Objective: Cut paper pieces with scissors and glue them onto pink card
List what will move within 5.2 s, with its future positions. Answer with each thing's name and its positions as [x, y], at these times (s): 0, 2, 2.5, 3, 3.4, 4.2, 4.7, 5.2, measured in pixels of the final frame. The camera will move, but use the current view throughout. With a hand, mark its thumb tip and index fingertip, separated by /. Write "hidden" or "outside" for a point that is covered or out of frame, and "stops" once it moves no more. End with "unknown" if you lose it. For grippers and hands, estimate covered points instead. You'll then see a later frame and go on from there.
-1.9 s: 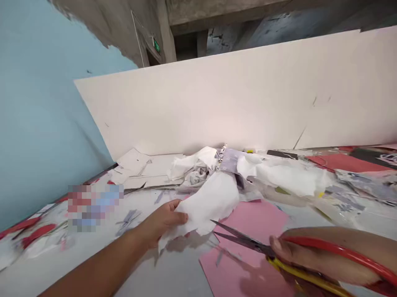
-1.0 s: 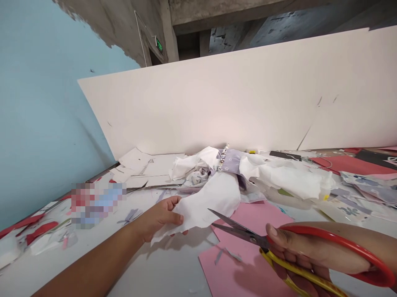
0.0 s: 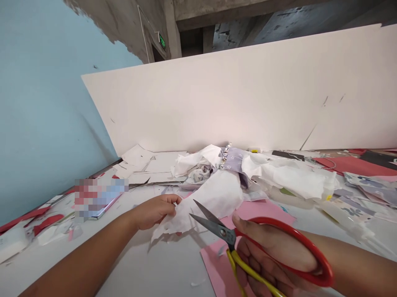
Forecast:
scissors with red and yellow handles: [245, 243] [224, 247] [230, 205] [233, 180] [231, 184] [243, 177] [264, 235] [253, 231]
white paper piece: [207, 201] [205, 201] [207, 203] [220, 214] [224, 207] [225, 198] [217, 194] [220, 193]
left hand: [173, 216]/[184, 209] [166, 224]/[184, 212] [181, 219]/[189, 215] [213, 244]/[218, 233] [218, 233]/[218, 228] [222, 218]/[218, 217] [202, 206]/[197, 205] [195, 200]/[191, 200]
right hand: [237, 212]/[244, 291] [222, 223]/[227, 284] unknown

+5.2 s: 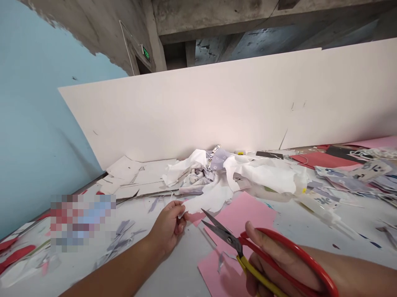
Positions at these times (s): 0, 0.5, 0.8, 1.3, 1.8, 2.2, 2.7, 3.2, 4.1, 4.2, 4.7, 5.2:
scissors with red and yellow handles: [240, 231] [234, 229] [228, 224] [225, 218] [232, 220] [226, 220] [219, 212] [234, 183] [221, 188] [222, 187] [227, 178] [234, 181]
white paper piece: [210, 198] [211, 196] [210, 195] [210, 193] [211, 195] [210, 195] [205, 194] [210, 197] [208, 195] [209, 196] [218, 193] [221, 182]
left hand: [186, 208]/[182, 208] [183, 208]/[180, 204] [183, 209]/[180, 205] [182, 211]/[178, 207] [180, 211]/[177, 207] [180, 211]/[177, 207] [178, 210]/[175, 204] [195, 198]/[196, 200] [201, 199]/[200, 189] [203, 202]/[203, 191] [212, 195]/[214, 193] [216, 188]/[218, 181]

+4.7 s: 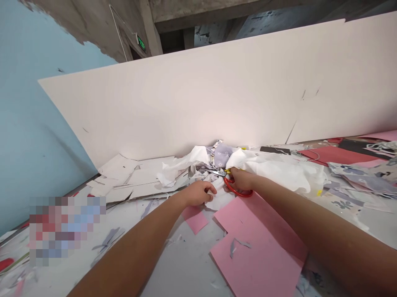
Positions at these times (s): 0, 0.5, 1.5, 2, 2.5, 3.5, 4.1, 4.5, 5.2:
scissors with red and yellow handles: [228, 177] [237, 181] [275, 201] [298, 272] [261, 242] stops
white paper piece: [219, 196] [222, 182] [235, 190] [235, 187] [232, 183] stops
left hand: [212, 199]/[214, 195] [217, 189]/[218, 182] [227, 194]/[223, 183] [225, 194]/[221, 182] [227, 194]/[221, 183] [229, 192]/[220, 181] [228, 192]/[220, 181] stops

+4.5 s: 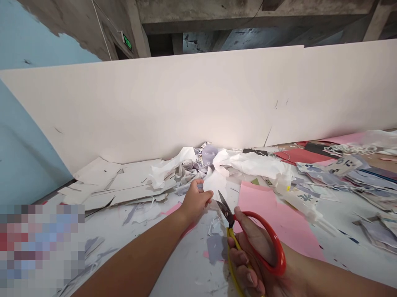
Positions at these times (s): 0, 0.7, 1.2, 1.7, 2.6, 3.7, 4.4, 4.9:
scissors with red and yellow handles: [238, 231] [236, 233] [235, 232] [235, 228] [235, 227] [234, 221] [234, 220] [237, 216]
left hand: [211, 192]/[204, 182] [210, 190]/[203, 182] [215, 197]/[203, 180] [217, 197]/[204, 179] [216, 197]/[205, 180] [218, 198]/[207, 181] [219, 199]/[209, 181] [221, 202]/[206, 181]
right hand: [233, 212]/[236, 243] [233, 215]/[234, 243] [232, 212]/[230, 244] [231, 206]/[228, 236] [230, 205]/[226, 234] [233, 199]/[226, 228] [232, 200]/[232, 226] [236, 193]/[230, 224]

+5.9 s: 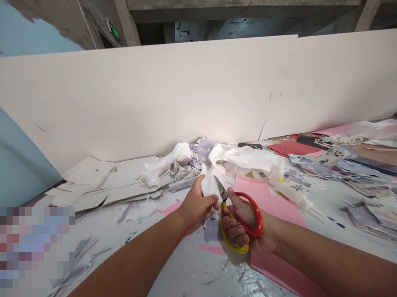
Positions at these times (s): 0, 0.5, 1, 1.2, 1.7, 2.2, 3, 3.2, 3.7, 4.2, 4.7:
scissors with red and yellow handles: [230, 207] [236, 210] [261, 225] [266, 221] [241, 195] [233, 199] [228, 204] [225, 204] [219, 199] [216, 200] [212, 204]
white paper piece: [210, 181] [208, 182] [207, 183] [204, 184] [190, 189] [184, 189] [182, 185] [180, 184] [180, 183] stops
left hand: [217, 196]/[202, 176] [210, 190]/[200, 173] [207, 197]/[196, 180] [202, 205]/[195, 189] [176, 203]/[172, 204] [164, 213]/[156, 214] [161, 207]/[153, 214] [160, 207]/[152, 214] [159, 206]/[151, 214] [157, 205]/[150, 212] [156, 199]/[149, 212]
right hand: [227, 191]/[228, 213] [232, 186]/[229, 216] [251, 200]/[254, 243] [254, 199]/[264, 244] [227, 183]/[238, 213] [223, 190]/[233, 218] [214, 185]/[234, 226] [212, 185]/[231, 224] [207, 181]/[223, 220] [205, 182]/[220, 220] [203, 182]/[211, 227]

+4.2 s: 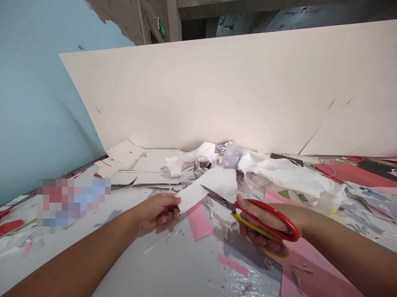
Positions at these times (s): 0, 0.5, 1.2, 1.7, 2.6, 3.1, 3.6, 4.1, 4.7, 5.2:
scissors with red and yellow handles: [247, 214] [242, 216] [241, 213] [242, 212] [241, 213] [235, 203] [232, 204] [234, 208] [232, 207] [228, 202]
white paper piece: [205, 183] [204, 182] [203, 182] [203, 182] [201, 183] [200, 182] stops
left hand: [181, 199]/[174, 204] [181, 193]/[173, 204] [178, 192]/[172, 202] [179, 196]/[174, 203] [178, 195]/[176, 199] [176, 195]/[176, 199] stops
right hand: [237, 190]/[247, 237] [234, 190]/[236, 241] [235, 188]/[235, 234] [235, 190]/[238, 232] [232, 193]/[237, 231] [228, 183]/[231, 224] [226, 182]/[228, 226] [230, 185]/[232, 225] [225, 188]/[227, 225] [222, 182]/[223, 221]

